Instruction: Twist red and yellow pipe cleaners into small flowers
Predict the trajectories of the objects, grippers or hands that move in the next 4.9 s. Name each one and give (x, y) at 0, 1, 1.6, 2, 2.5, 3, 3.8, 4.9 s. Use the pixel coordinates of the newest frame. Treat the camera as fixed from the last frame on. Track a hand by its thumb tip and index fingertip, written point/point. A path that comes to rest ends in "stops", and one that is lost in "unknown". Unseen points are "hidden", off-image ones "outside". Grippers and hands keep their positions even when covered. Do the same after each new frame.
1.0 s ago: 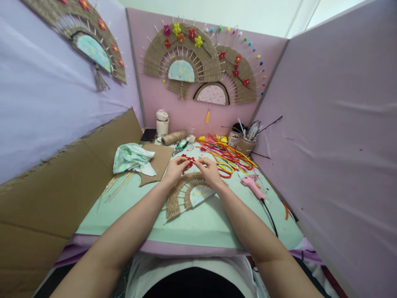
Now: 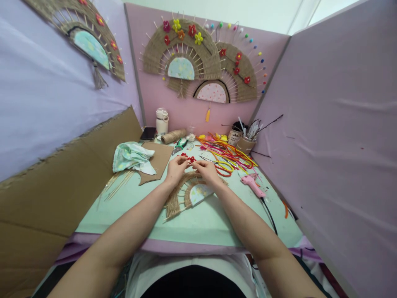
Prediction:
red pipe cleaner flower: (192, 160) (193, 163) (193, 170) (193, 163) stops
left hand: (192, 160)/(189, 160) (196, 164)/(190, 162) (193, 168)/(191, 168) (196, 166)/(192, 162) (195, 166)/(193, 164) (191, 165)/(191, 163) (194, 163)/(192, 162) (195, 165)/(192, 163)

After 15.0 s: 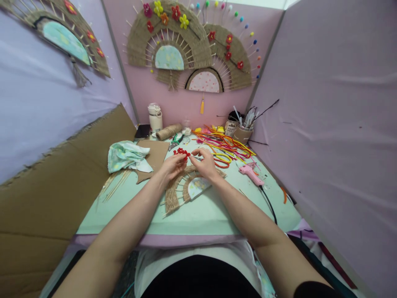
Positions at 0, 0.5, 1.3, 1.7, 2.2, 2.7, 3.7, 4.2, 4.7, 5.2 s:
left hand: (186, 155)/(184, 155) (191, 157)/(187, 158) (190, 158)/(187, 160) (192, 160)/(189, 161) (192, 158)/(189, 157) (186, 153)/(184, 152) (185, 159)/(184, 157) (185, 162)/(184, 159) (187, 162)/(186, 158) (194, 162)/(189, 150)
right hand: (191, 156)/(192, 155) (192, 156)/(193, 160) (192, 156)/(192, 157) (193, 157)/(190, 158) (192, 157)/(189, 157) (193, 153)/(191, 151) (188, 158)/(188, 159) (188, 161)/(188, 162) (190, 159)/(189, 162) (192, 158)/(193, 160)

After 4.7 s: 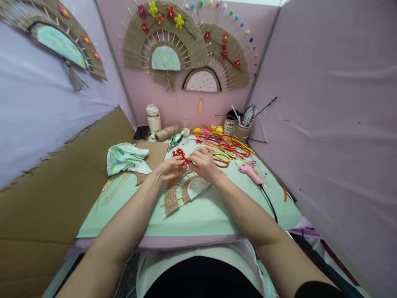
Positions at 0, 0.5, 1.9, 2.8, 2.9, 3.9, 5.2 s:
red pipe cleaner flower: (185, 161) (188, 158) (188, 156) (186, 154) (187, 154) (188, 158) (185, 152)
left hand: (186, 162)/(185, 158) (192, 163)/(187, 150) (188, 157)/(188, 158) stops
right hand: (188, 160)/(187, 163) (191, 159)/(191, 160) (190, 158)/(190, 160) (190, 154)/(190, 155) (189, 156)/(191, 155) (190, 158)/(189, 159) (190, 153)/(188, 164)

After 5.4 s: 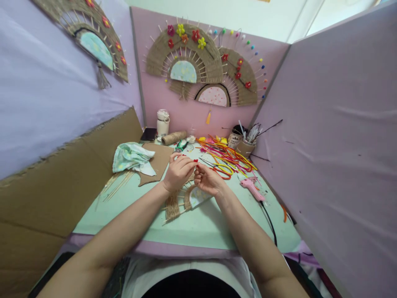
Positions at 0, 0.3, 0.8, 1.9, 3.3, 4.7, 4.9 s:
left hand: (194, 167)/(198, 165) (195, 169)/(200, 167) (196, 171)/(201, 168) (198, 160)/(200, 161) (196, 172)/(200, 171) (196, 164)/(195, 155) (198, 164)/(200, 162)
right hand: (197, 161)/(198, 168) (198, 164)/(200, 170) (199, 166)/(202, 170) (208, 163)/(208, 160) (199, 168)/(201, 172) (201, 161)/(200, 162) (198, 164)/(196, 165)

